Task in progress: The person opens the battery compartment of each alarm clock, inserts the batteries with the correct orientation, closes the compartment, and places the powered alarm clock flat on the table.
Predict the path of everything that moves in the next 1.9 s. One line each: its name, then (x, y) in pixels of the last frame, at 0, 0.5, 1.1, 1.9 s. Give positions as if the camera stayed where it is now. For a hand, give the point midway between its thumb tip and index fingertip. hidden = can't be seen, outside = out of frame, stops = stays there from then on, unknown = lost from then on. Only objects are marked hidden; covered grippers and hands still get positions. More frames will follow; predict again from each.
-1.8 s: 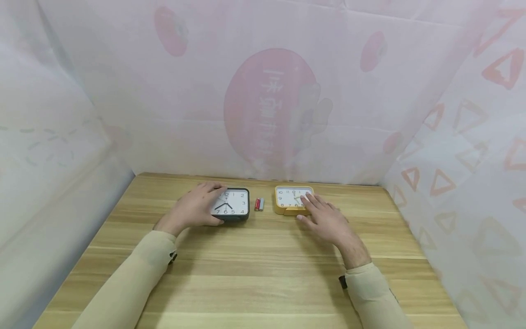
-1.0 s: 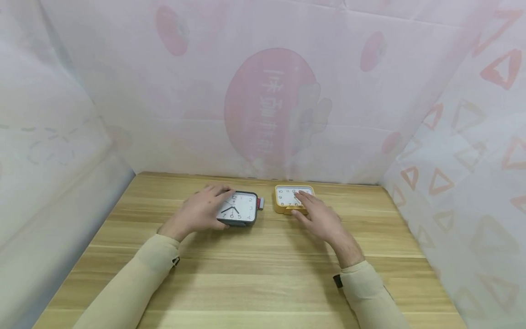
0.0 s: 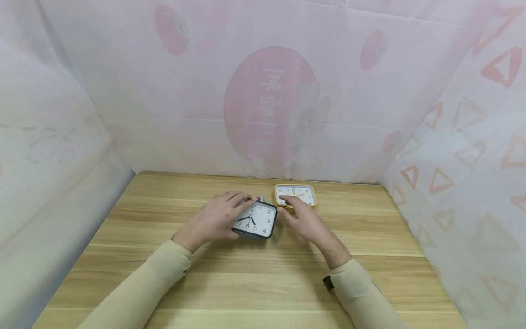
left hand: (242, 217) (247, 220) (249, 221) (240, 195)

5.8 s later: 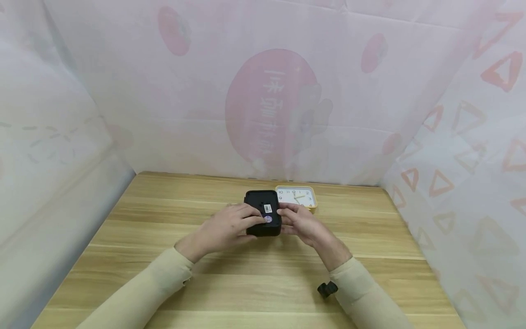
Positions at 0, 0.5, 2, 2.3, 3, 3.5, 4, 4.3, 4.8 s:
black alarm clock: (263, 213) (265, 220) (262, 243) (262, 240) (259, 234) stops
left hand: (254, 231) (247, 228) (248, 236) (249, 234) (247, 230) (246, 232) (244, 232) stops
right hand: (270, 207) (273, 211) (262, 225) (265, 222) (270, 218) (271, 217) (271, 217) (268, 217) (260, 221)

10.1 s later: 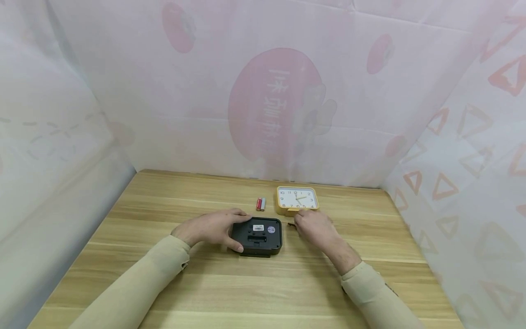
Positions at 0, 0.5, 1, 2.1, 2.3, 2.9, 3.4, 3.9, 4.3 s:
right hand: (291, 224) (291, 227) (289, 228) (268, 208) (265, 205) (257, 200) (254, 201) (254, 206) (253, 208)

